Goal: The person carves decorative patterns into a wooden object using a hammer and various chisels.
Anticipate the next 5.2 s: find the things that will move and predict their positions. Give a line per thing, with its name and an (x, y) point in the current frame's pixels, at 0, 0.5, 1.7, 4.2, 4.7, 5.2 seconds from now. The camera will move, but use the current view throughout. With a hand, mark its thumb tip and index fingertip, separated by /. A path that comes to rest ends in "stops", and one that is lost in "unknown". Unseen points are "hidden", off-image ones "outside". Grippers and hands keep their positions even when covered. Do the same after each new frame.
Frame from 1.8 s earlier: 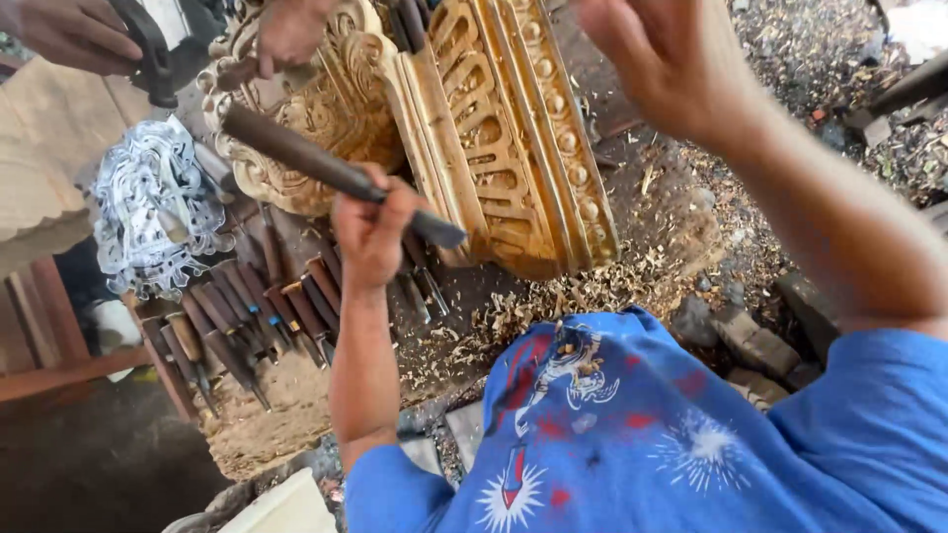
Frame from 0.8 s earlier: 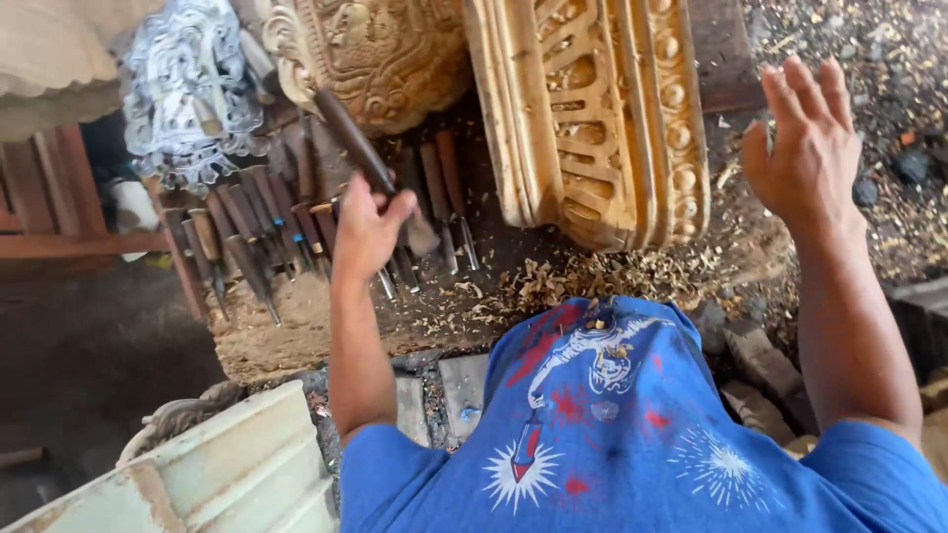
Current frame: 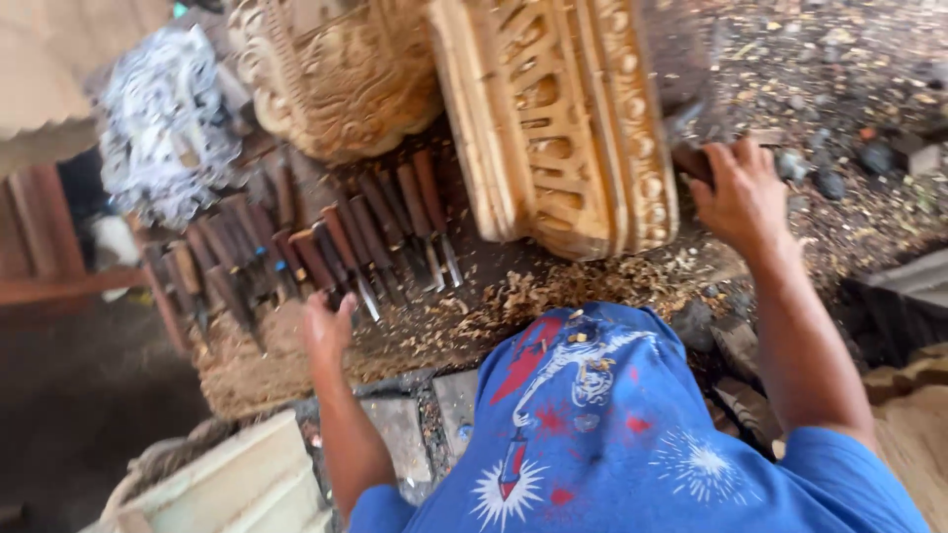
claw hammer with dark handle: (696, 160) (693, 150) hidden outside (614, 5) (650, 18)
wide chisel with thick frayed handle: (315, 266) (324, 288) (623, 127) (632, 134) (622, 141) (630, 182)
left hand: (351, 299)/(326, 296) (361, 267)/(346, 255) (608, 166)/(602, 125) (601, 177)/(588, 144) (599, 186)/(579, 144) (594, 212)/(570, 184)
right hand: (695, 184)/(710, 152) (680, 176)/(709, 156) (638, 6)/outside outside (677, 28)/outside (668, 37)/outside

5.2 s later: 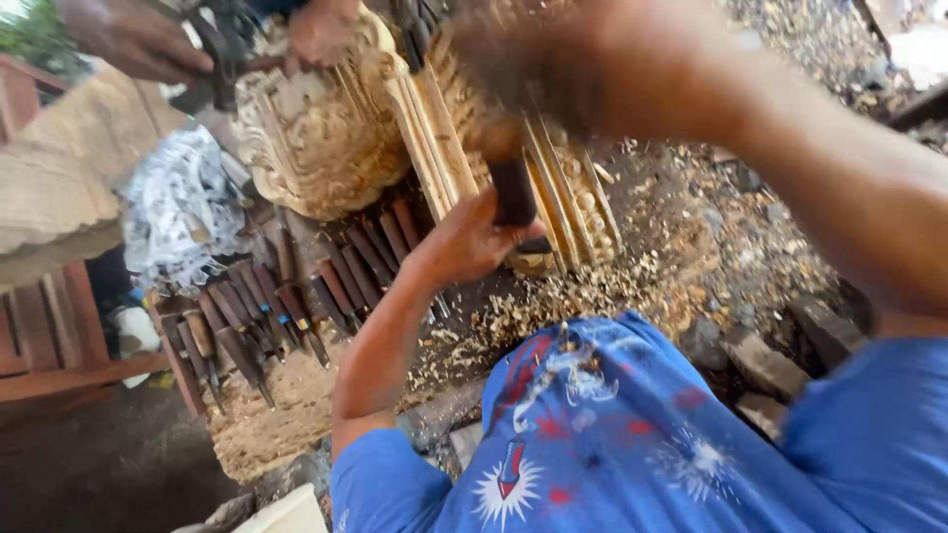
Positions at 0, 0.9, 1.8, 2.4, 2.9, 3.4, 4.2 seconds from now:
claw hammer with dark handle: (518, 71) hidden hidden hidden (538, 81) (583, 110) (547, 174)
wide chisel with thick frayed handle: (512, 190) (499, 142) (520, 168) (527, 192) (516, 192) (525, 197) hidden
left hand: (541, 234)/(520, 213) (535, 190)/(521, 156) (549, 214)/(539, 182) (552, 228)/(537, 203) (550, 229)/(532, 217) (551, 229)/(539, 212) (547, 236)/(545, 223)
right hand: (552, 83)/(504, 37) (511, 69)/(485, 44) (559, 50)/(529, 29) (589, 56)/(589, 46) (566, 103)/(512, 61) (583, 106)/(532, 53) (585, 67)/(594, 78)

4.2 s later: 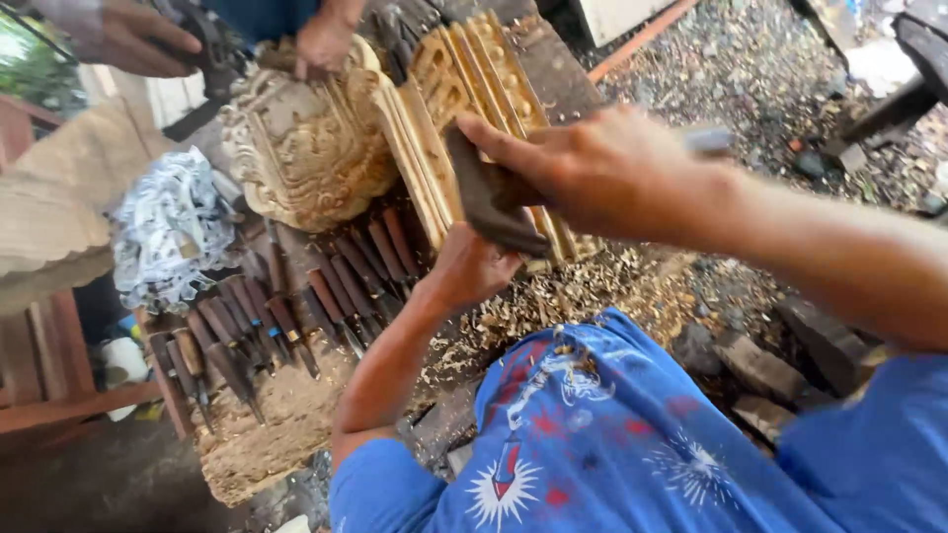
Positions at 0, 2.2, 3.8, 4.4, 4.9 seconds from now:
claw hammer with dark handle: (526, 185) (553, 70) hidden (502, 131) (519, 211)
wide chisel with thick frayed handle: hidden (511, 194) (497, 219) (484, 232) (469, 281)
left hand: (532, 247)/(530, 234) (535, 236)/(522, 215) (526, 252)/(513, 242) (520, 257)/(508, 253) (504, 291)/(506, 277)
right hand: (555, 84)/(565, 94) (556, 107)/(546, 81) unknown

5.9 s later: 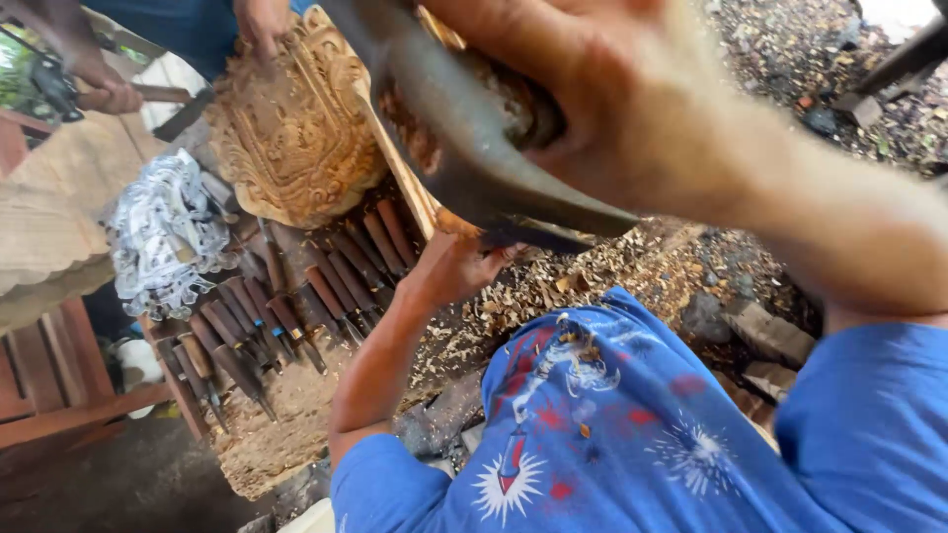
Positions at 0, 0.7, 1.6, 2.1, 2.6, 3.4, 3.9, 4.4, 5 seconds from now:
claw hammer with dark handle: (481, 126) (513, 204) (568, 180) (507, 261) (526, 217) (537, 260) (597, 220) (547, 242) (556, 251)
wide chisel with thick frayed handle: (486, 237) (513, 232) (466, 216) hidden hidden hidden (503, 253) (494, 266) (481, 282)
left hand: (520, 254)/(523, 230) (522, 248)/(525, 229) (506, 238)/(494, 235) (524, 260)/(531, 231) (529, 265)/(530, 244) (540, 265)/(536, 222) (527, 271)/(539, 248) (533, 263)/(535, 239) (527, 280)/(522, 262)
right hand: (517, 160)/(431, 119) (524, 177)/(411, 151) (567, 162)/(468, 100) (509, 208)/(437, 129) (535, 190)/(452, 142) (532, 213)/(427, 190) (556, 211)/(497, 145) (562, 216)/(474, 170) (565, 232)/(500, 182)

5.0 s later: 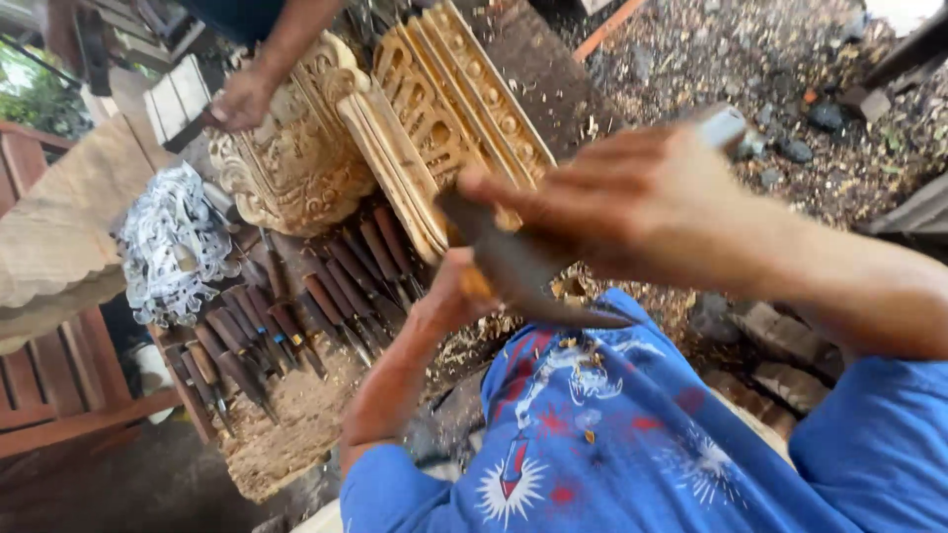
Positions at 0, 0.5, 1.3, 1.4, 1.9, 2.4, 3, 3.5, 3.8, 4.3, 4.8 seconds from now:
claw hammer with dark handle: (541, 244) (676, 240) (623, 213) stops
wide chisel with thick frayed handle: (477, 281) (349, 246) (466, 174) (463, 171) (474, 191) (452, 175) (474, 180) (479, 191) (486, 199) (478, 172) (473, 182)
left hand: (522, 279)/(517, 262) (389, 234)/(382, 229) (498, 186)/(473, 160) (498, 186)/(476, 163) (502, 205)/(485, 192) (482, 182)/(462, 166) (506, 196)/(485, 180) (505, 206)/(486, 188) stops
right hand: (556, 230)/(490, 180) (660, 238)/(656, 206) (363, 89)/(371, 82) (286, 56)/(315, 71) (302, 119)/(369, 138) (222, 65)/(286, 87) (309, 166)/(355, 168) (309, 153)/(344, 150) (313, 153)/(345, 148) (273, 101)/(298, 95) (244, 86)/(277, 84)

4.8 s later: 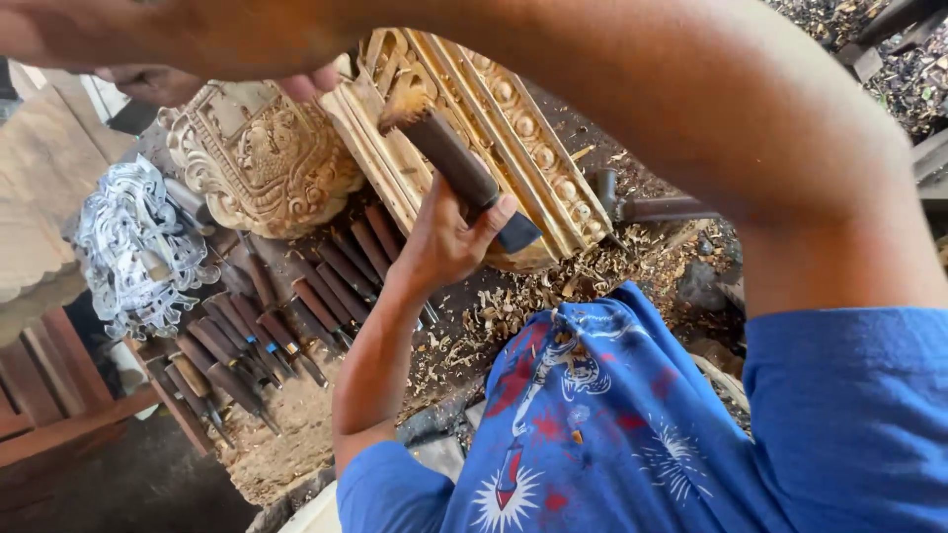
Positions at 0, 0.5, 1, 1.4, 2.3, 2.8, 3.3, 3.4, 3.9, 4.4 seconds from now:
claw hammer with dark handle: (655, 209) (655, 209) (655, 209) (655, 209) (655, 209) (645, 212) (667, 221) (669, 224) (663, 221) (661, 224)
wide chisel with thick frayed handle: (461, 167) (488, 202) (478, 208) (486, 207) (264, 321) (311, 326) (385, 275) (423, 250) (404, 230) (404, 230)
left hand: (510, 205)/(486, 184) (512, 217)/(488, 200) (520, 233)/(498, 224) (523, 235)/(507, 228) (294, 315)/(274, 306) (333, 335)/(287, 331) (403, 296)/(358, 271) (433, 268)/(386, 239) (305, 326)/(284, 323) (391, 294)/(381, 298)
right hand: (185, 108)/(226, 92) (278, 204)/(355, 153) (293, 252)/(402, 214) (205, 237)/(351, 164) (650, 115)/(650, 100) (625, 226)/(621, 189) (636, 228)/(633, 192) (639, 227)/(635, 192) (638, 222)/(635, 191) (633, 223)/(628, 190)

